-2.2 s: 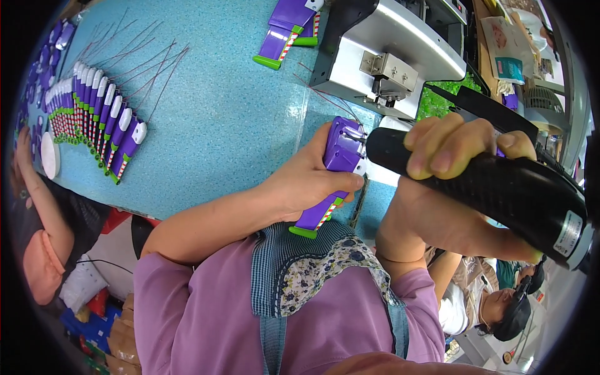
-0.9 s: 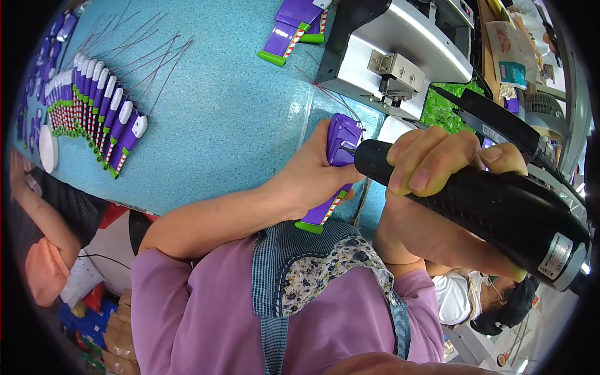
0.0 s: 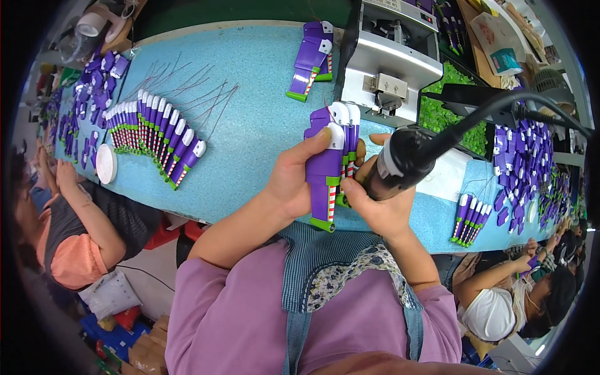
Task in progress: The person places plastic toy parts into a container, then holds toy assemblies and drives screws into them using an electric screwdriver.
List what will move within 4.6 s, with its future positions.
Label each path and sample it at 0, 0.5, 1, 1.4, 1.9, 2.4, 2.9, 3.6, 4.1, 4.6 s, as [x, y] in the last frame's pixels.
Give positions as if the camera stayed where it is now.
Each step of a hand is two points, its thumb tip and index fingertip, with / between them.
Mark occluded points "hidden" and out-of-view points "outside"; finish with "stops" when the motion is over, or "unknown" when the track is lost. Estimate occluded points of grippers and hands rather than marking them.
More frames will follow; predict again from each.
black electric screwdriver: [398, 164] [389, 167] [391, 155] [379, 153] [389, 146] [412, 142] [406, 147] [406, 170] [417, 160] [430, 153]
bunch of purple toy wings: [328, 164] [319, 160] [320, 145] [322, 147] [342, 158] [310, 148] [275, 61] [269, 59] stops
purple toy wing: [351, 145] [341, 142] [325, 113] [328, 114] [341, 106] [369, 110] [363, 118] [325, 142] [294, 73] [282, 63]
left hand: [321, 125]/[354, 131] [307, 117]/[347, 124] [308, 118]/[339, 106] [314, 122]/[345, 110] [330, 145]/[347, 118] [319, 159]/[321, 126] [286, 52]/[263, 49] [326, 103]/[336, 110] [306, 50]/[294, 53] [206, 155]/[185, 126]
right hand: [342, 190]/[370, 142] [338, 200]/[366, 137] [347, 173]/[364, 148] [346, 178]/[354, 155] [352, 168]/[359, 167] [371, 153]/[378, 158] [367, 160]/[377, 159] [351, 223]/[371, 179] [367, 193]/[384, 159] [413, 167]/[412, 140]

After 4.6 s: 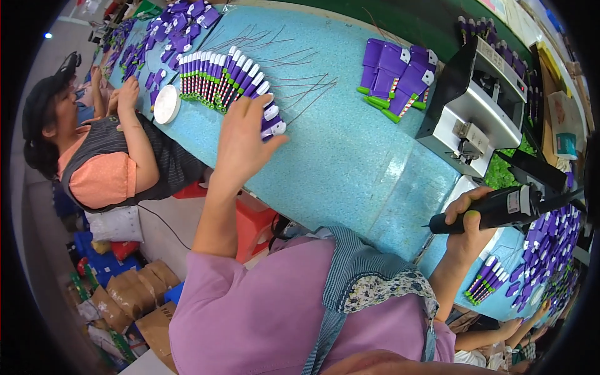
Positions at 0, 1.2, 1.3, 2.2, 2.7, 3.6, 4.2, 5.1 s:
black electric screwdriver: [487, 210] [497, 219] [497, 220] [540, 183] [516, 217] [518, 218] [528, 188] [510, 208]
bunch of purple toy wings: [264, 120] [321, 160] [323, 160] [382, 177] [409, 203] [410, 197] stops
left hand: [282, 134]/[271, 98] [329, 156]/[316, 139] [329, 154]/[319, 139] [395, 192]/[397, 159] [429, 214]/[430, 189] [426, 214]/[428, 175] [432, 198]/[424, 176] [428, 204]/[423, 174]
right hand: [472, 217]/[475, 192] [478, 225]/[483, 198] [479, 225]/[483, 199] [562, 260]/[558, 148] [535, 296]/[532, 181] [546, 298]/[540, 178] [564, 266]/[556, 152] [544, 280]/[529, 166]

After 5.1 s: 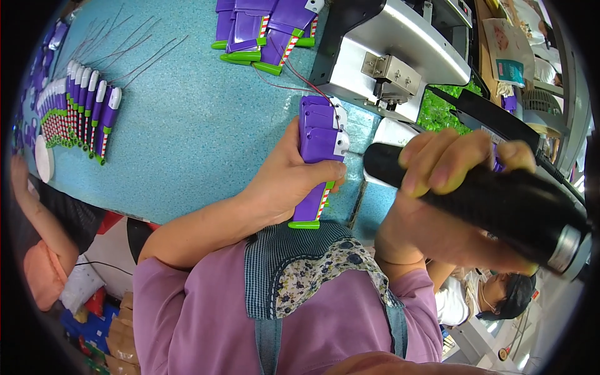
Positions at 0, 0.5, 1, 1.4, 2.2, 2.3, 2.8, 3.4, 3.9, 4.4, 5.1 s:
black electric screwdriver: [478, 199] [490, 200] [482, 182] [493, 178] [505, 139] [500, 163] [470, 210] [504, 202] [490, 189] [468, 177] [468, 181]
bunch of purple toy wings: [319, 159] [331, 177] [335, 181] [331, 175] [333, 175] [334, 171] [332, 171] [270, 101] [299, 38] stops
bunch of purple toy wings: [100, 119] [100, 119] [100, 119] [100, 119] [100, 119] [100, 119] [100, 119] [100, 119] [100, 119] [122, 105] [178, 128]
left hand: [346, 170]/[331, 129] [351, 199]/[341, 131] [356, 202]/[349, 138] [357, 192]/[346, 135] [369, 174]/[349, 142] [366, 168]/[347, 140] [362, 173]/[346, 138] [255, 46]/[308, 73] [263, 23]/outside [148, 108]/[114, 91] [184, 118]/[169, 101]
right hand: [521, 286]/[520, 151] [531, 296]/[545, 167] [528, 269]/[521, 110] [541, 268]/[545, 142] [549, 235]/[544, 100] [544, 253]/[540, 120] [506, 303]/[507, 164] [532, 256]/[542, 179] [526, 236]/[520, 142] [522, 224]/[493, 121] [516, 229]/[490, 128]

